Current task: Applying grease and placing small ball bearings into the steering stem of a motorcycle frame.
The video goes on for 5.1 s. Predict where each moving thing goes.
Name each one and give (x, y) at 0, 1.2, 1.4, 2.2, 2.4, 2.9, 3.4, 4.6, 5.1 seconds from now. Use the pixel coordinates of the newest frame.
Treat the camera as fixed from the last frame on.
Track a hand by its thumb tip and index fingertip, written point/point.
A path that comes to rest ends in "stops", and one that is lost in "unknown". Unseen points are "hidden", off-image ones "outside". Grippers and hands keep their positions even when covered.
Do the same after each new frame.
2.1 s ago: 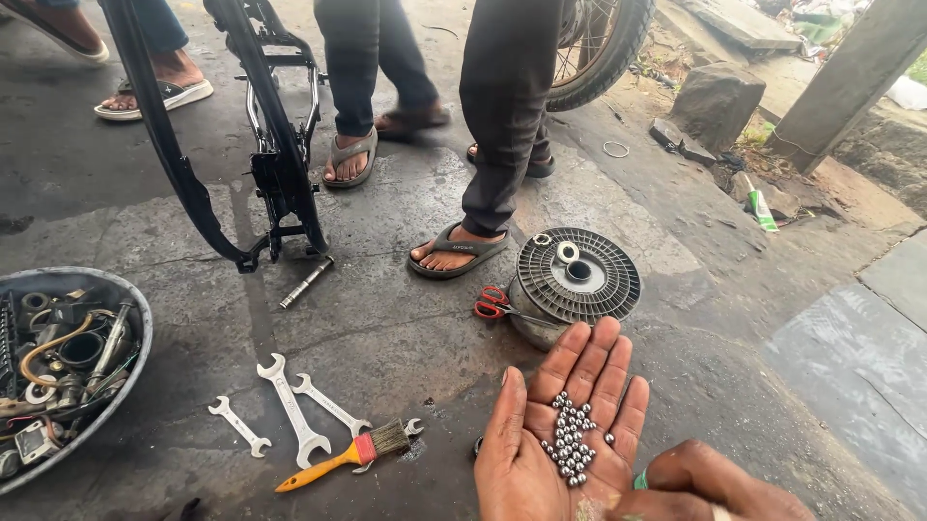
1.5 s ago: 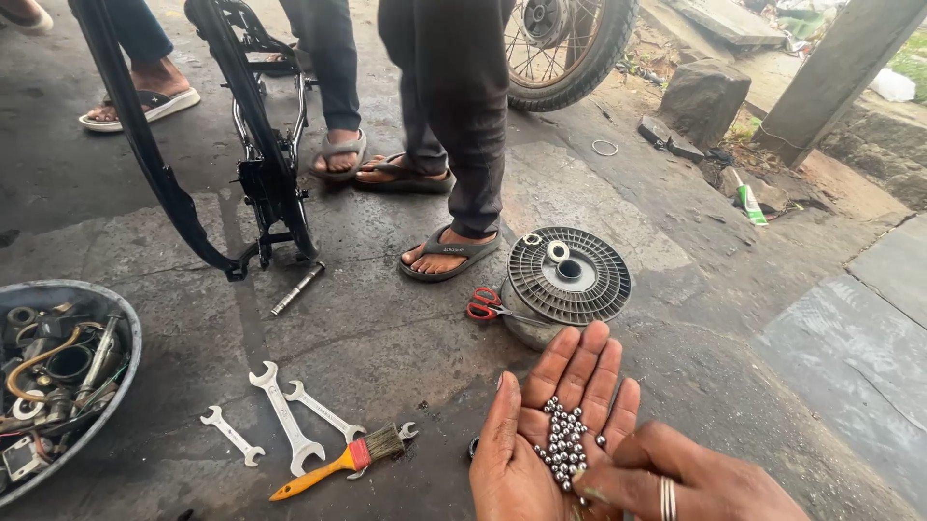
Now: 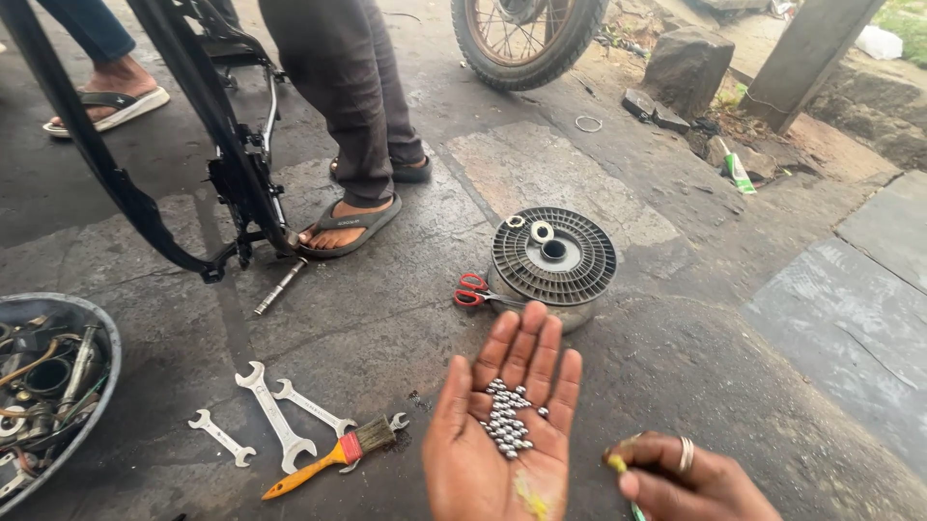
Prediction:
bunch of small steel ball bearings: (505, 418) (545, 417) (545, 419) (551, 424) (552, 426) (556, 434) (559, 437) (538, 437) (542, 439)
left hand: (459, 362)/(511, 316) (496, 354)/(555, 326) (497, 357)/(556, 328) (505, 361)/(565, 335) (503, 366)/(565, 338) (510, 371)/(570, 341) (508, 379)/(573, 344) (499, 385)/(544, 351) (499, 381)/(546, 361)
right hand: (624, 487)/(611, 468) (558, 453)/(558, 447) (556, 461)/(556, 457) (553, 480)/(550, 465) (553, 484)/(553, 478) outside outside/(584, 477) (596, 514)/(586, 510) unknown

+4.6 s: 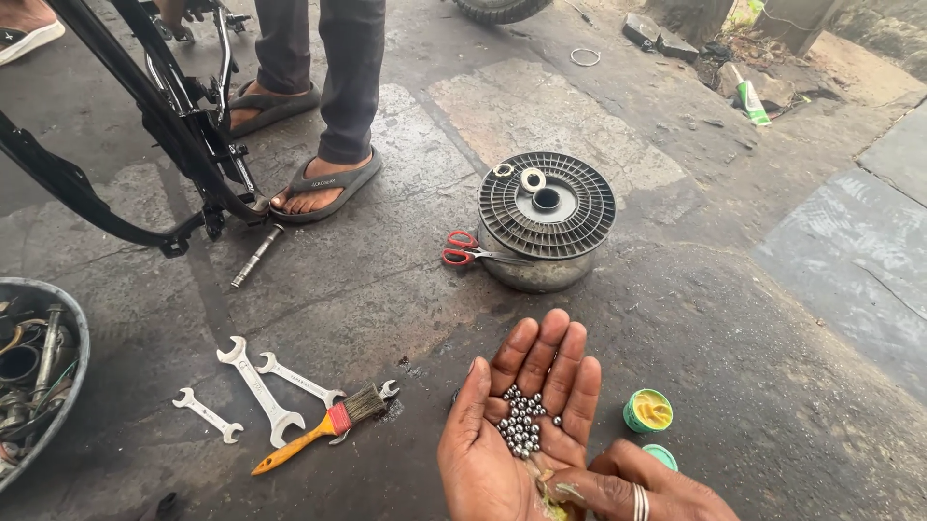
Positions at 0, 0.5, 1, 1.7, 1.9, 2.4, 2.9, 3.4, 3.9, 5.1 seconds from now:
bunch of small steel ball bearings: (521, 421) (527, 422) (547, 428) (487, 417) (487, 426) (495, 416) (499, 414) (527, 431) (528, 432) (531, 423)
left hand: (476, 361)/(529, 321) (478, 356)/(532, 332) (504, 358)/(565, 346) (447, 356)/(495, 339) (448, 358)/(502, 341) (450, 347)/(507, 331) (452, 346)/(511, 331) (484, 366)/(546, 353) (489, 367)/(547, 353) (491, 361)/(547, 344)

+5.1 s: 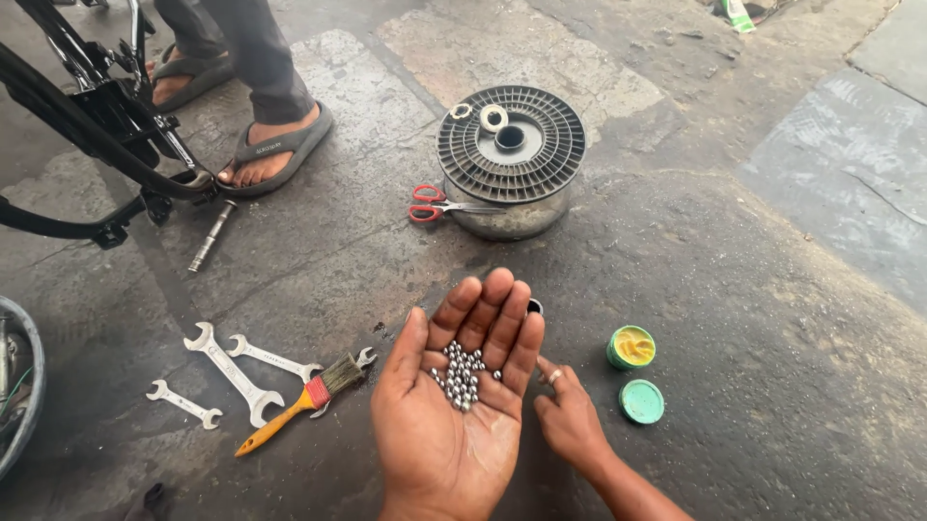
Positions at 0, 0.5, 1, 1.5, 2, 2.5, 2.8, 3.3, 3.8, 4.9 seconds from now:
bunch of small steel ball bearings: (462, 376) (452, 352) (464, 352) (463, 349) (449, 347) (394, 347) (390, 347) (399, 346) (408, 350) (410, 349)
left hand: (414, 315)/(470, 289) (406, 285)/(464, 261) (419, 295)/(477, 253) (414, 291)/(471, 248) (402, 295)/(458, 253) (351, 293)/(403, 257) (339, 287)/(394, 249) (346, 286)/(404, 244) (352, 286)/(413, 244) (352, 283)/(415, 241)
right hand: (540, 400)/(533, 362) (575, 386)/(562, 353) (570, 418)/(499, 371) (582, 432)/(524, 387) (565, 431)/(495, 396) (534, 409)/(538, 364) (506, 406)/(524, 365) (512, 408)/(537, 361) (505, 417)/(527, 363) (512, 412)/(532, 352)

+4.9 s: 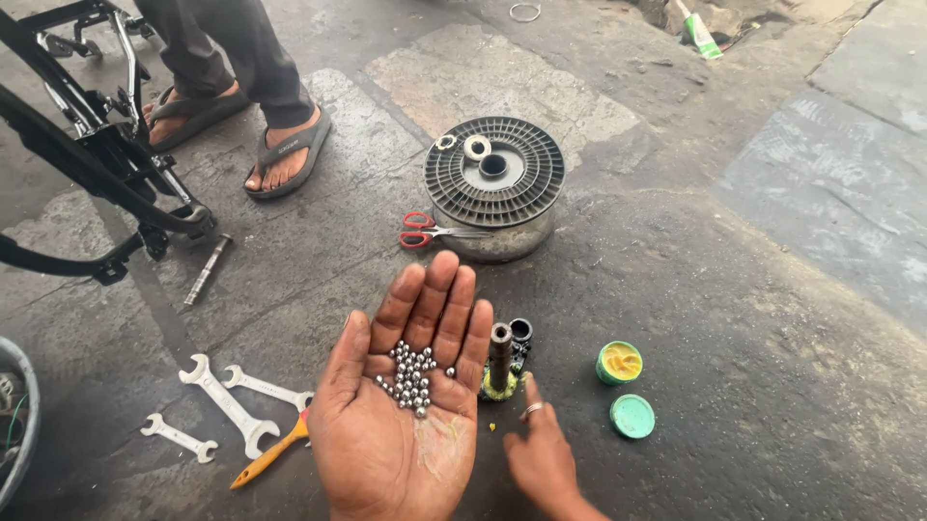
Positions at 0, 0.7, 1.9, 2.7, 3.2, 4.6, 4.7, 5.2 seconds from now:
bunch of small steel ball bearings: (411, 378) (416, 375) (423, 382) (477, 378) (475, 371) (443, 369) (434, 372) (403, 384)
left hand: (355, 316)/(414, 275) (361, 313)/(420, 274) (374, 325)/(431, 286) (428, 316)/(489, 270) (425, 311)/(486, 259) (396, 323)/(437, 279) (390, 323)/(429, 280) (356, 324)/(406, 286)
right hand: (514, 438)/(532, 377) (512, 432)/(522, 373) (467, 320)/(471, 276) (574, 443)/(547, 406) (545, 410)/(549, 383) (561, 472)/(536, 431) (579, 474)/(549, 415) (539, 426)/(543, 380)

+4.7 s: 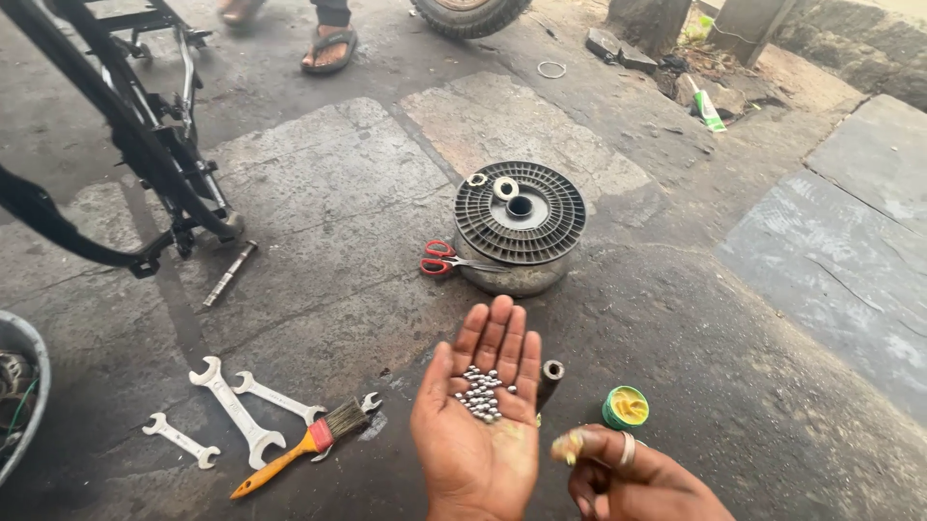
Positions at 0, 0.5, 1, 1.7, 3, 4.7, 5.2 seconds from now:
bunch of small steel ball bearings: (481, 394) (454, 402) (476, 403) (482, 398) (486, 406) (516, 399) (486, 392)
left hand: (444, 345)/(483, 311) (418, 343)/(463, 313) (436, 343)/(486, 313) (440, 340)/(494, 306) (450, 348)/(499, 317) (469, 345)/(526, 311) (445, 335)/(501, 304)
right hand: (592, 509)/(566, 450) (542, 465)/(546, 420) (524, 479)/(538, 422) (526, 482)/(551, 420) (571, 296)/(566, 275) unknown

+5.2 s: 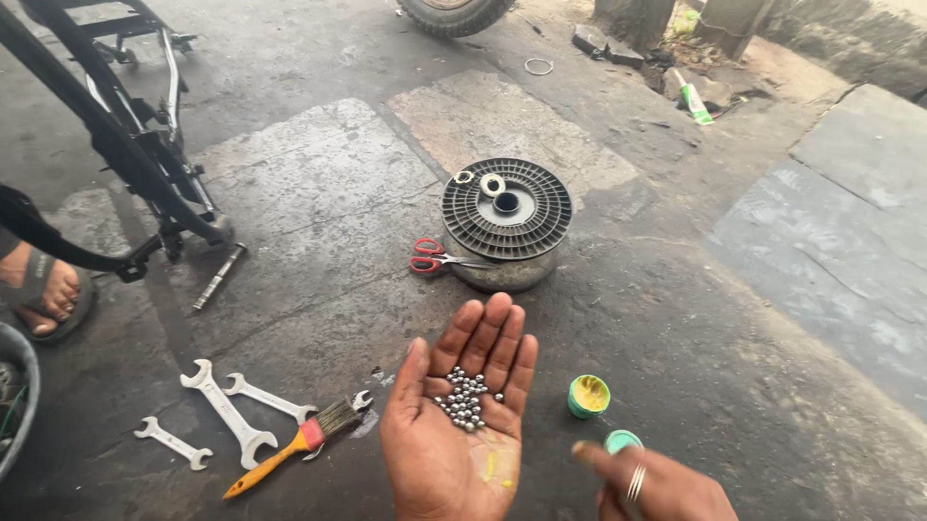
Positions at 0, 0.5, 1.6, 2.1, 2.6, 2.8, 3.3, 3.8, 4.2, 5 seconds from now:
bunch of small steel ball bearings: (463, 398) (474, 403) (483, 401) (481, 396) (493, 403) (494, 404) (500, 408) (489, 403) (492, 411) (489, 412)
left hand: (421, 339)/(478, 306) (424, 343)/(486, 312) (430, 342)/(488, 309) (431, 336)/(491, 303) (441, 340)/(509, 307) (440, 340)/(515, 303) (449, 345)/(519, 307) (438, 350)/(495, 315) (449, 357)/(502, 327) (452, 355)/(501, 325)
right hand: (604, 496)/(571, 457) (603, 433)/(597, 399) (587, 509)/(570, 453) unknown

